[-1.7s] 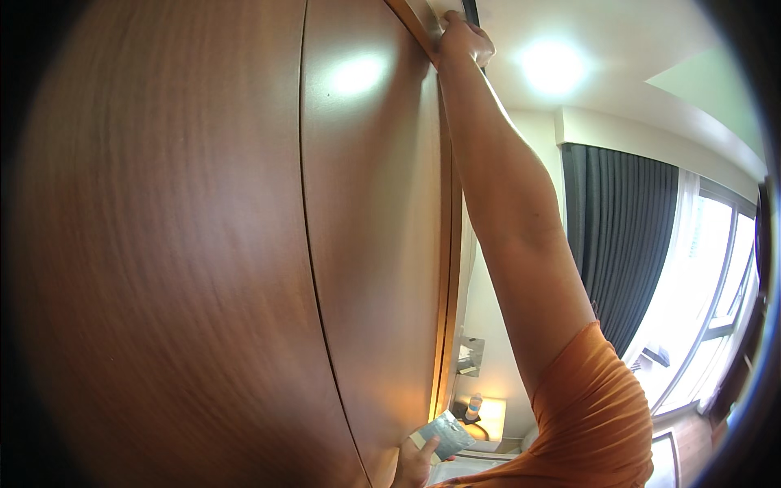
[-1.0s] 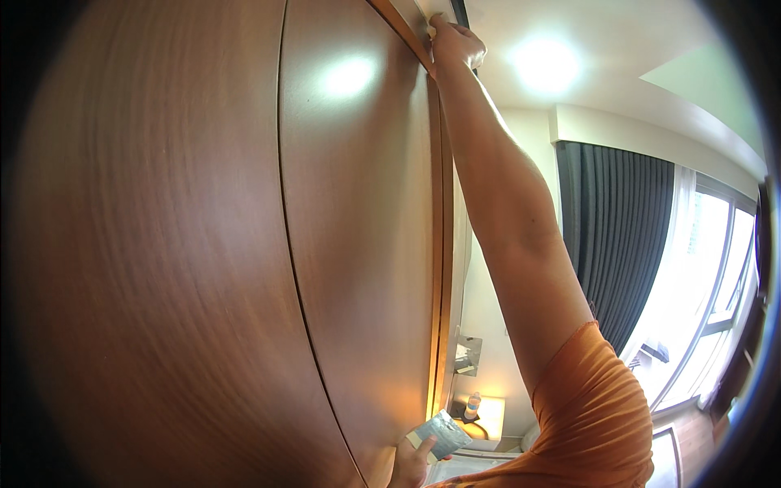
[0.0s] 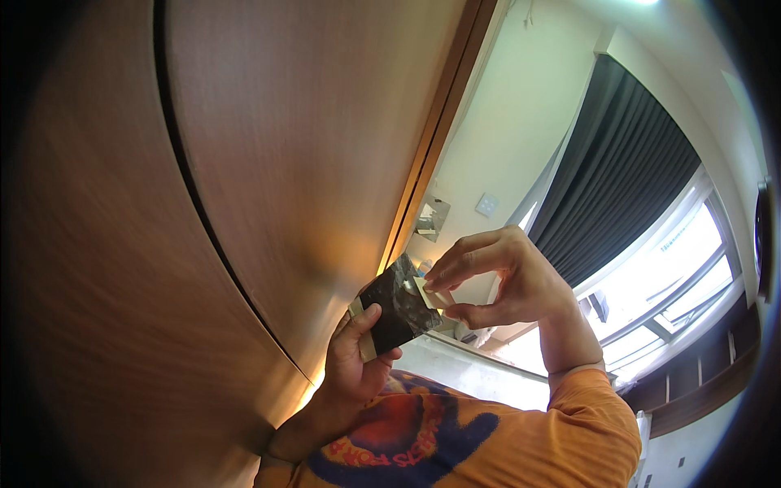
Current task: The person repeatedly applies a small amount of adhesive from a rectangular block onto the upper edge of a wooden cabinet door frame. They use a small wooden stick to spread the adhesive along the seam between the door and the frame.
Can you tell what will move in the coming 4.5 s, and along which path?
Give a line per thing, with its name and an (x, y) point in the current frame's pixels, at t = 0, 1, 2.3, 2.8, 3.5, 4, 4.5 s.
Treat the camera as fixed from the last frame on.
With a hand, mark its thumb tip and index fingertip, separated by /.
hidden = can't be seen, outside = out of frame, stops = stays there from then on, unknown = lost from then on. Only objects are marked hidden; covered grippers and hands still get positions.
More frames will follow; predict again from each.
small flat tan spreader: (434, 294) (478, 241) hidden hidden hidden outside hidden
right hand: (453, 310)/(437, 289) (502, 254)/(482, 244) unknown

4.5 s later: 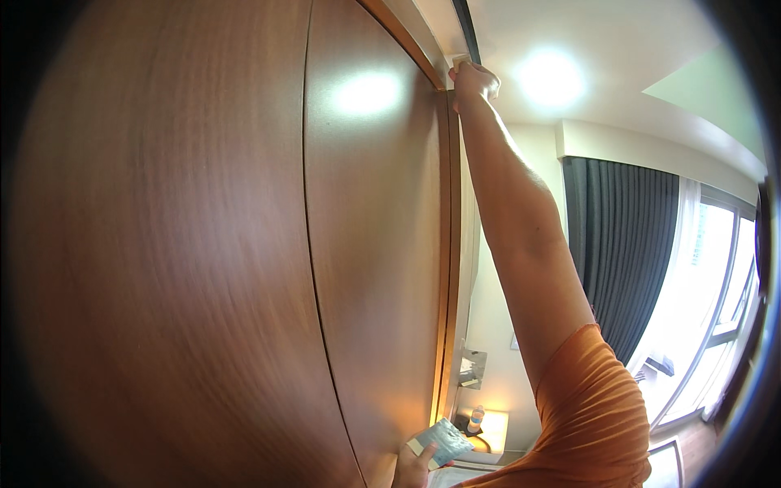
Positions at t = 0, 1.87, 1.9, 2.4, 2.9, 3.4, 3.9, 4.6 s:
dark metal putty plate with a beige grip edge: hidden (440, 439) (441, 435) (481, 395) (484, 400) (485, 404) (492, 406) (498, 408)
small flat tan spreader: (460, 62) (492, 349) (496, 354) (516, 380) (515, 386) (537, 365) (521, 384) (526, 391)
right hand: (464, 67)/(465, 64) (495, 349)/(493, 332) (497, 364)/(497, 345) (520, 388)/(518, 374) (516, 402)/(513, 383) (536, 375)/(536, 364) (523, 391)/(519, 390) (524, 401)/(529, 383)

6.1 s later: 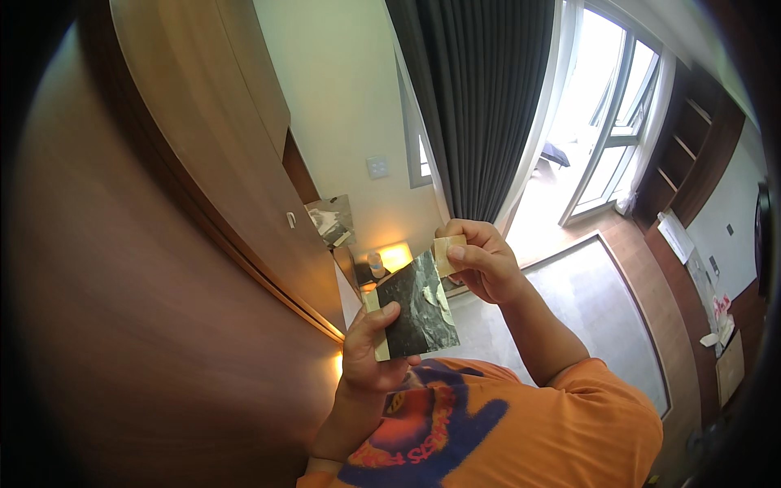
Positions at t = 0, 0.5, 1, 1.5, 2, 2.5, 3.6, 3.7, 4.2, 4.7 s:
dark metal putty plate with a beige grip edge: (412, 307) (404, 307) (388, 283) (382, 281) (363, 283) (391, 276) (386, 287) (388, 283) (386, 276) (388, 265)
small flat tan spreader: (449, 254) (453, 284) (432, 235) (430, 243) (427, 252) (426, 262) (420, 236) (418, 237) (428, 233) (417, 227)
left hand: (386, 302)/(408, 282) (376, 300)/(399, 280) (365, 289)/(372, 268) (365, 288)/(367, 266) (373, 302)/(357, 272) (389, 294)/(399, 274) (366, 294)/(365, 253) (368, 291)/(371, 257) (369, 288)/(369, 260) (369, 275)/(373, 259)
right hand: (452, 247)/(449, 257) (448, 281)/(451, 289) (446, 242)/(423, 226) (435, 271)/(416, 256) (434, 256)/(423, 245) (425, 259)/(416, 252) (436, 245)/(424, 235) (434, 253)/(426, 238) (444, 226)/(428, 225) (440, 230)/(434, 240)

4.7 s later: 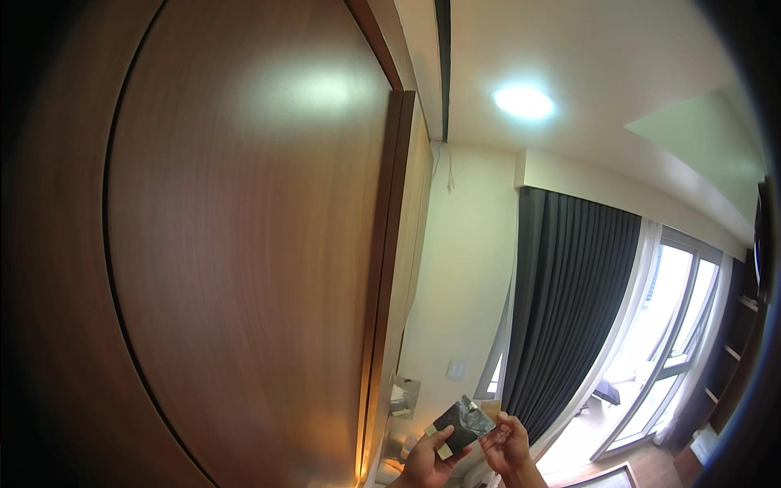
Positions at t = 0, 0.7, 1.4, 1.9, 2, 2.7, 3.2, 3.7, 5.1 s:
dark metal putty plate with a beige grip edge: (461, 427) (430, 425) (413, 453) (411, 451) (406, 448) (382, 469) stops
small flat tan spreader: (491, 410) (503, 397) (461, 431) (457, 426) (458, 413) (436, 173) (405, 31) (405, 19) (409, 22)
left hand: (445, 429)/(452, 421) (425, 429)/(427, 415) (409, 454)/(415, 447) (407, 452)/(412, 443) (405, 451)/(408, 442) (378, 470)/(382, 463) (383, 472)/(387, 466) stops
right hand: (505, 416)/(499, 421) (508, 413)/(504, 398) (478, 439)/(457, 438) (472, 436)/(453, 432) (479, 423)/(463, 418) (450, 79)/(453, 79) (413, 28)/(423, 34) (413, 18)/(425, 25) (409, 28)/(419, 36)

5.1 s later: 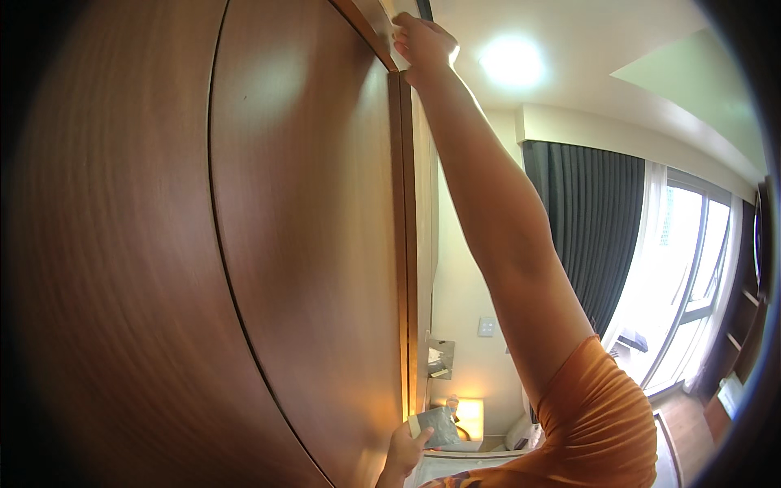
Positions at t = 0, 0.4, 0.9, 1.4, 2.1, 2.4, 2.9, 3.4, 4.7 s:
dark metal putty plate with a beige grip edge: (433, 429) (421, 417) stops
small flat tan spreader: (392, 12) (447, 361) (451, 400) (460, 396) (483, 184) (448, 105) (387, 3) outside (386, 17)
left hand: (431, 428)/(432, 420) (410, 426)/(407, 408) (415, 427)/(411, 401) (428, 426)/(415, 400) (423, 431)/(412, 408) stops
right hand: (393, 19)/(404, 23) (460, 369)/(443, 351) (465, 404)/(447, 397) (477, 397)/(454, 403) (496, 188)/(488, 180) (431, 53)/(434, 49) (392, 4)/(402, 9) outside/(403, 2) (392, 10)/(401, 19)

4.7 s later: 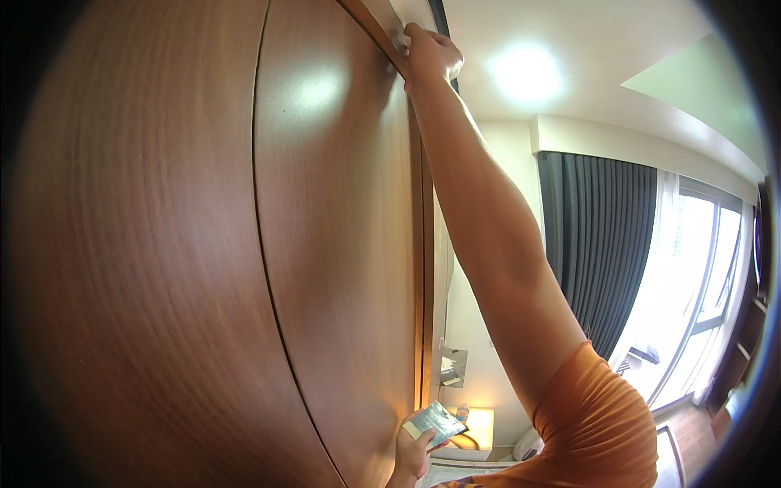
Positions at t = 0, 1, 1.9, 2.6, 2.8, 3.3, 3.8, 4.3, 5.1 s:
small flat tan spreader: (404, 35) (411, 24) (463, 355) (475, 387) (473, 397) (488, 327) (464, 127) (409, 22) (408, 11)
right hand: (409, 29)/(418, 37) (416, 19)/(425, 28) (477, 366)/(464, 345) (491, 396)/(465, 393) (490, 399)/(468, 401) (502, 334)/(495, 327) (472, 130)/(470, 124) (413, 21)/(421, 26) (416, 13)/(425, 21)

